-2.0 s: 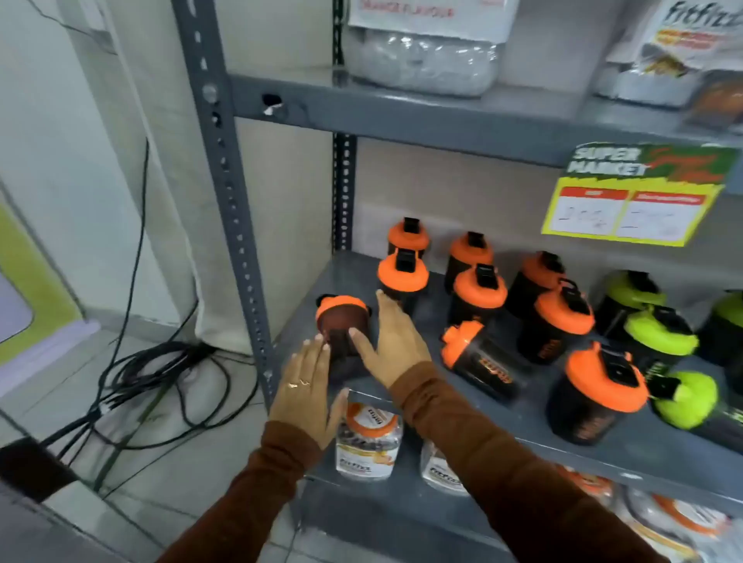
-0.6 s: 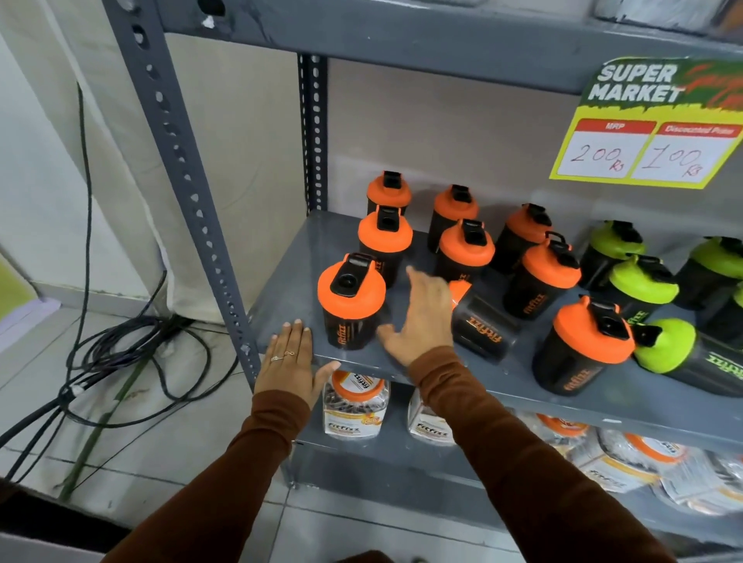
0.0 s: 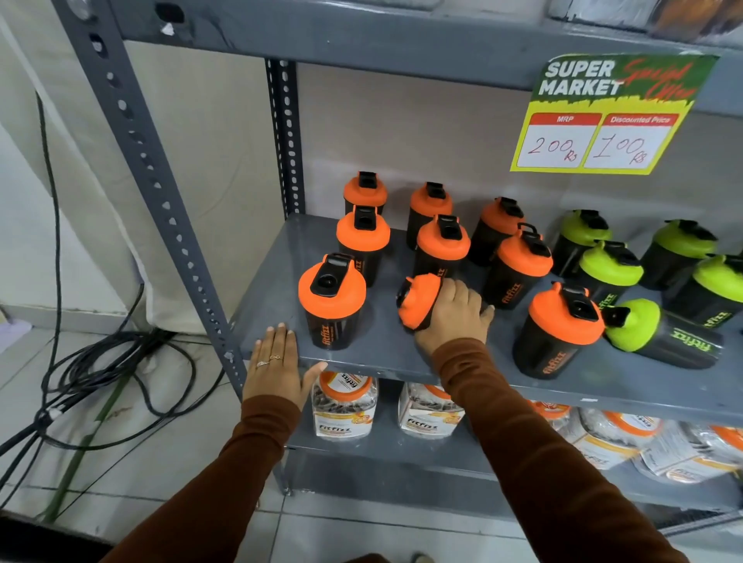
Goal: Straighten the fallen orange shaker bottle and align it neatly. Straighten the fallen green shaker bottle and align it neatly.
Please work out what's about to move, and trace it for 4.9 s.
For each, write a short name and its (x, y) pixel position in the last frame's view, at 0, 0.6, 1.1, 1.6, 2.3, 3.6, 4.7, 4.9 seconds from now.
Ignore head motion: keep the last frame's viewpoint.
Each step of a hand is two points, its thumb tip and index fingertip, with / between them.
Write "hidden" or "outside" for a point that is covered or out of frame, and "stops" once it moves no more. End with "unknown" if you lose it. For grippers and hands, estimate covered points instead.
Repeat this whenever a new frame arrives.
black shaker bottle with green lid: (664, 334) (664, 334) (664, 334) (640, 331) (649, 327) (662, 331) stops
left hand: (325, 357)/(287, 333) (369, 396)/(340, 383) (616, 453)/(612, 413) (613, 420)/(600, 381) (600, 414)/(594, 381) outside/(692, 391) outside/(690, 393) outside/(691, 388)
right hand: (416, 327)/(448, 282) (409, 325)/(461, 297) (689, 327)/(681, 338) (639, 355)/(659, 302) (635, 357)/(675, 333) outside outside outside

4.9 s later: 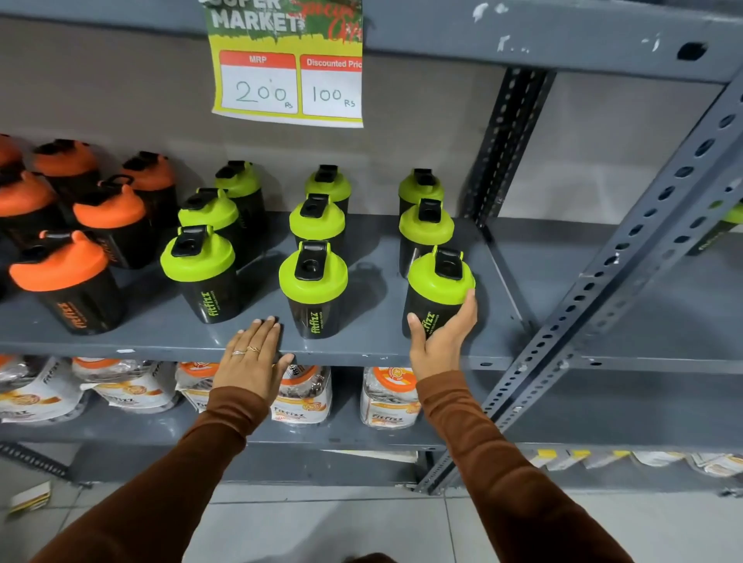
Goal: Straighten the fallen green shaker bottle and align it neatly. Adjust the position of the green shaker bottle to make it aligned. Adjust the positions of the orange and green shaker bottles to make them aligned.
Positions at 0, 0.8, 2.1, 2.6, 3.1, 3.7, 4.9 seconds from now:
black shaker bottle with orange lid: (71, 282) (71, 282) (71, 282) (71, 282) (71, 282) (71, 282) (87, 284)
black shaker bottle with green lid: (203, 274) (203, 274) (203, 274) (203, 274) (203, 274) (203, 274) (191, 284)
left hand: (297, 345)/(273, 331) (345, 324)/(304, 296) (336, 338)/(300, 305) (335, 338)/(300, 305) (333, 338)/(301, 304) (305, 348)/(283, 312) (112, 326)/(86, 294)
right hand: (412, 315)/(465, 289) (401, 328)/(467, 292) (407, 340)/(463, 303) (407, 339)/(464, 302) (406, 341)/(461, 302) (341, 365)/(357, 357) (165, 325)/(228, 294)

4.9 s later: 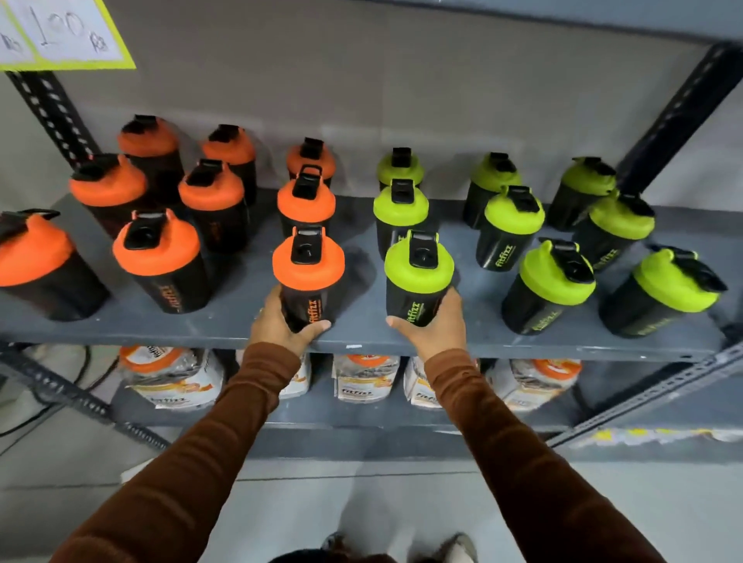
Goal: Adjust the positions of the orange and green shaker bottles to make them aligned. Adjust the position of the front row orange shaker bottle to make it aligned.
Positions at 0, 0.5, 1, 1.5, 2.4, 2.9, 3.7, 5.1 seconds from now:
black shaker bottle with orange lid: (49, 268) (49, 268) (49, 268) (49, 268) (49, 268) (49, 268) (52, 270) (79, 269)
black shaker bottle with orange lid: (164, 262) (164, 262) (164, 262) (164, 262) (164, 262) (164, 262) (181, 261) (201, 271)
left hand: (328, 321)/(295, 289) (328, 323)/(297, 291) (320, 331)/(294, 297) (317, 330)/(294, 294) (315, 334)/(293, 293) (296, 338)/(271, 312) (82, 324)/(26, 296) (106, 320)/(81, 286)
right hand: (386, 320)/(433, 287) (390, 327)/(434, 290) (390, 329)/(440, 290) (390, 329)/(438, 289) (394, 333)/(436, 290) (389, 340)/(416, 321) (152, 308)/(224, 263) (181, 322)/(238, 284)

